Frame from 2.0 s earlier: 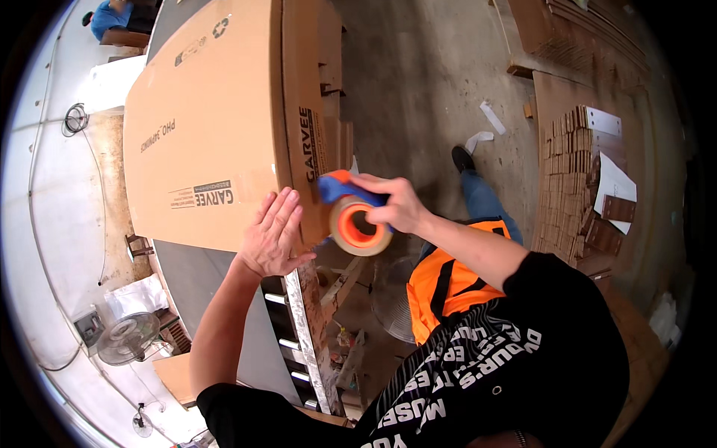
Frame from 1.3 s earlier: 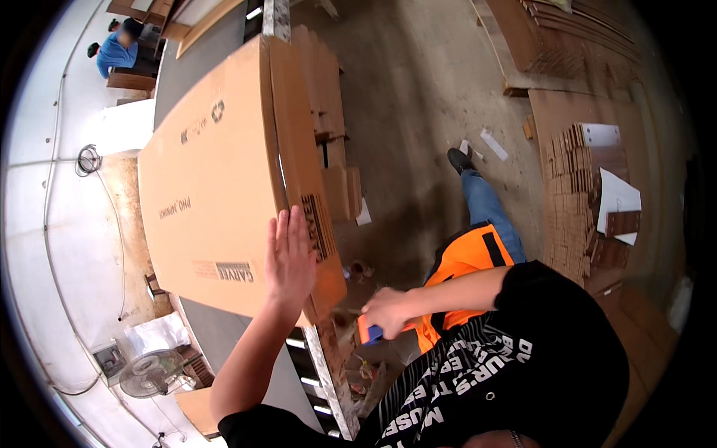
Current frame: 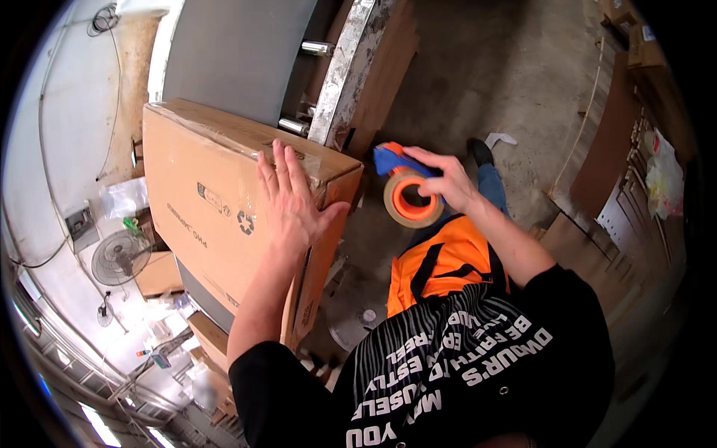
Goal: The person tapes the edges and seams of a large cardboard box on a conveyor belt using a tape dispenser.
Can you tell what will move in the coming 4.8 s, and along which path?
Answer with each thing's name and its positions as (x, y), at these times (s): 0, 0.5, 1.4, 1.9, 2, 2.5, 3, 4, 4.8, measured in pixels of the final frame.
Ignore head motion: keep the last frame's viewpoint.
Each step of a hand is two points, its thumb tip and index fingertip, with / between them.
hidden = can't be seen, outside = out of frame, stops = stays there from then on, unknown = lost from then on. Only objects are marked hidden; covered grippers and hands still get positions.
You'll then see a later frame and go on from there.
blue and orange tape dispenser: (408, 186) (362, 176) (395, 206) (399, 203) (410, 158) (287, 103) (217, 136) (180, 134) (207, 96)
large cardboard box: (237, 207) (234, 197) (233, 206) (224, 207) (224, 203) (227, 216) (218, 214) (232, 226) (229, 230)
left hand: (343, 204)/(287, 146) (343, 223)/(275, 169) (341, 235)/(316, 213) (273, 204)/(231, 204) (223, 175)/(186, 200) (226, 168)/(208, 174) (222, 184)/(217, 180) (239, 167)/(218, 195) (210, 133)/(223, 114)
right hand: (425, 191)/(406, 153) (374, 167)/(337, 169) (405, 205)/(381, 205) (417, 214)/(397, 203) (423, 165)/(398, 149) (294, 91)/(277, 85) (214, 127)/(207, 144) (177, 117)/(166, 138) (230, 65)/(191, 97)

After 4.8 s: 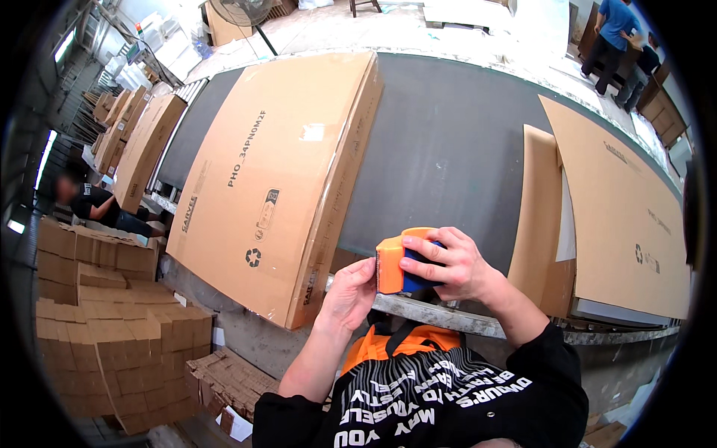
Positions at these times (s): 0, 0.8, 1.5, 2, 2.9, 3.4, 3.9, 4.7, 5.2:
blue and orange tape dispenser: (404, 262) (370, 208) (362, 164) (363, 171) (424, 310) (548, 414) (595, 400) (651, 305) (663, 314)
large cardboard box: (274, 185) (274, 185) (274, 185) (277, 164) (285, 142) (452, 245) hidden hidden hidden
large cardboard box: (605, 218) (605, 218) (605, 218) (605, 218) (605, 218) (606, 249) (597, 222) (638, 246) (639, 250)
left hand: (368, 260)/(387, 253) (344, 188)/(341, 196) (295, 167)/(267, 149) (334, 165)/(302, 143) (321, 169)/(297, 129) (508, 328)/(530, 301) (543, 292)/(560, 258) (590, 331)/(604, 296) (598, 326)/(613, 294)
right hand: (432, 273)/(404, 261) (409, 244)/(381, 218) (394, 191)/(365, 171) (386, 197)/(373, 185) (426, 317)/(428, 282) (526, 419)/(546, 392) (580, 403)/(588, 389) (644, 305)/(642, 308) (624, 313)/(634, 292)

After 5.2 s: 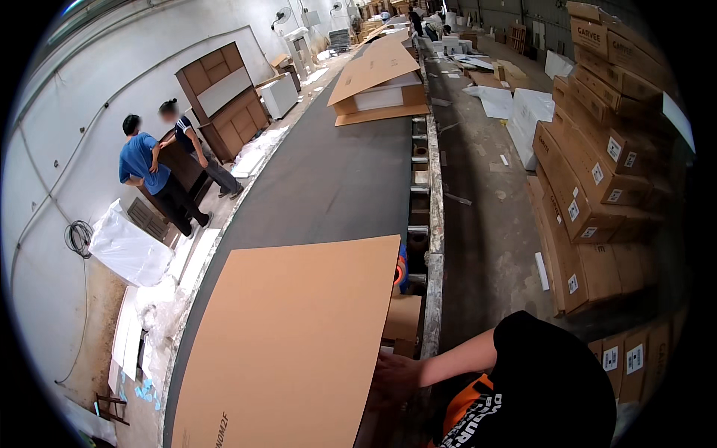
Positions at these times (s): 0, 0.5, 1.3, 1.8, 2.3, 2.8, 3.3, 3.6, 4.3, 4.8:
blue and orange tape dispenser: (401, 267) (401, 267) (401, 267) (401, 267) (401, 267) (401, 267) (401, 267) (382, 300) (350, 401) (411, 420)
large cardboard box: (297, 353) (277, 378) (288, 422) (295, 423) (295, 367) (301, 358) (287, 373) (283, 379) (283, 387) (285, 443)
left hand: outside/(339, 445) outside outside outside (219, 396)/(198, 388) (188, 357)/(182, 358) (377, 447)/(351, 431) outside/(347, 432) (372, 442)/(331, 421) outside/(335, 432)
right hand: (374, 408)/(348, 379) outside (393, 429)/(372, 422) (399, 440)/(395, 430) (383, 419)/(372, 416) (380, 418)/(370, 414) (398, 328)/(411, 319) (383, 311)/(399, 303) (327, 404)/(322, 396) (411, 426)/(405, 417)

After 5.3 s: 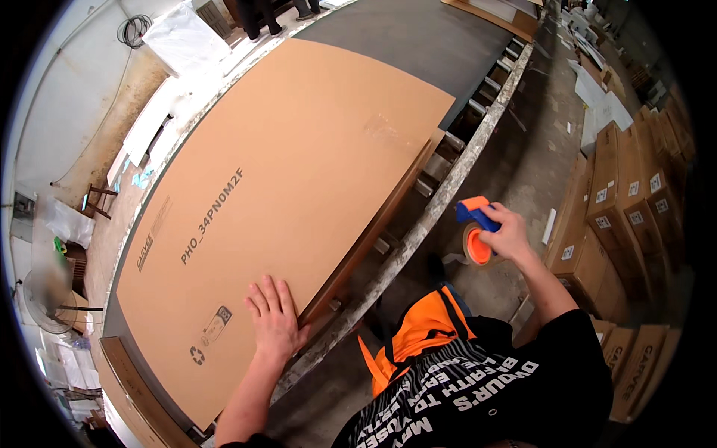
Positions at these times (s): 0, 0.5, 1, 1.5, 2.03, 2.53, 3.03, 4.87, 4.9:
blue and orange tape dispenser: (478, 231) (289, 281) (336, 312) (301, 375) (208, 361) stops
large cardboard box: (269, 224) (244, 252) (230, 285) (193, 324) (195, 312) (190, 320) (193, 327) (192, 315) (195, 315)
left hand: (316, 314)/(285, 271) (305, 317)/(291, 282) (303, 323)/(285, 287) (224, 412)/(185, 379) (198, 408)/(190, 396) (198, 417)/(189, 403) (217, 417)/(204, 407) (236, 417)/(208, 403) (239, 417)/(207, 398)
right hand: (480, 231)/(480, 205) (284, 255)/(288, 238) (357, 311)/(358, 295) (332, 347)/(324, 318) (277, 408)/(264, 401) (267, 398)/(254, 391) (255, 395)/(251, 391) (244, 396)/(227, 384) (244, 396)/(227, 383)

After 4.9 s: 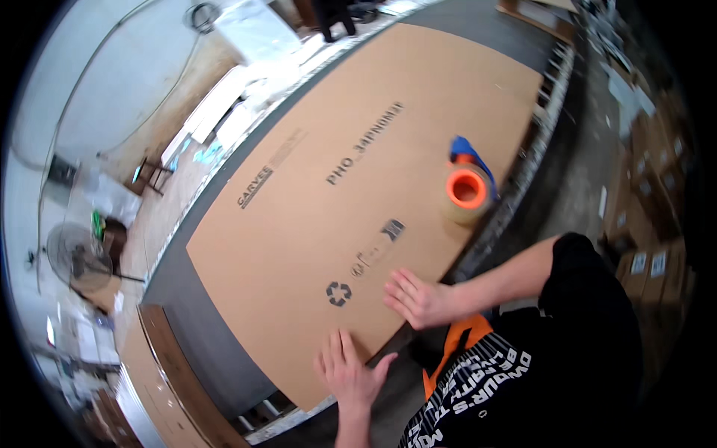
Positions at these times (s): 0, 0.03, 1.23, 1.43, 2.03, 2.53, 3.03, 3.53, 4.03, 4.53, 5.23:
blue and orange tape dispenser: (468, 183) (468, 183) (379, 374) (413, 356) (453, 361) (472, 283) (437, 288) (441, 268) (525, 129) (562, 162) (432, 76)
large cardboard box: (370, 196) (374, 196) (341, 240) (348, 237) (367, 239) (367, 239) (356, 249) (402, 188) (418, 154) (388, 183) (389, 165)
left hand: (385, 355)/(346, 339) (384, 357)/(345, 331) (366, 348)/(340, 316) (366, 346)/(340, 314) (402, 357)/(408, 341) (319, 394)/(314, 393) (305, 398)/(295, 410) (363, 342)/(340, 331) (489, 192)/(462, 164) (504, 157)/(474, 122) (503, 152)/(488, 139)
right hand: (409, 312)/(389, 297) (409, 312)/(390, 296) (385, 340)/(391, 323) (422, 357)/(423, 342) (476, 350)/(454, 364) (502, 264)/(477, 281) (472, 279)/(444, 287) (456, 299)/(458, 289) (540, 133)/(531, 129) (562, 175)/(552, 170) (421, 81)/(408, 75)

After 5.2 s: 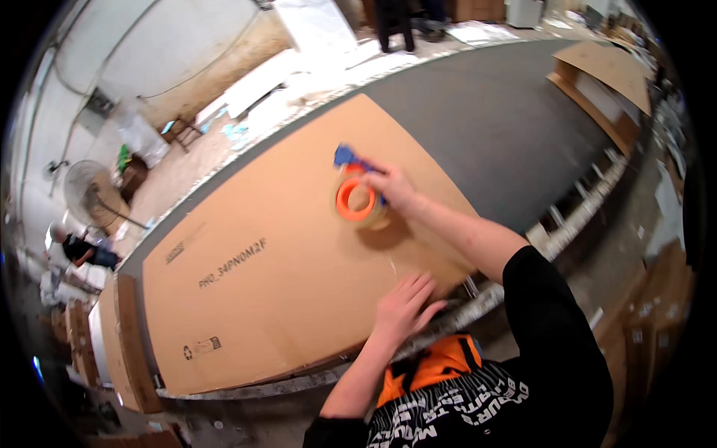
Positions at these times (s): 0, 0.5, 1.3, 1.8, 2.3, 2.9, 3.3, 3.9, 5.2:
blue and orange tape dispenser: (358, 188) outside stops
large cardboard box: (297, 263) (270, 282) (326, 332) (317, 379) (305, 364) (293, 311) (272, 403) (289, 422) (277, 403)
white packing strip: hidden hidden hidden (435, 395) (435, 395) (435, 395) (435, 395) (363, 443) (360, 385)
left hand: (425, 300)/(412, 280) (355, 316)/(315, 300) (330, 413)/(300, 403) outside outside outside (288, 442)/(276, 436) outside/(269, 440) (285, 441)/(275, 436)
right hand: (353, 185)/(347, 168) (290, 147)/(298, 133) (407, 212)/(416, 191) (461, 342)/(478, 316) (485, 334)/(483, 318) (426, 361)/(439, 346) (426, 389)/(436, 374) outside (350, 442)/(347, 440)

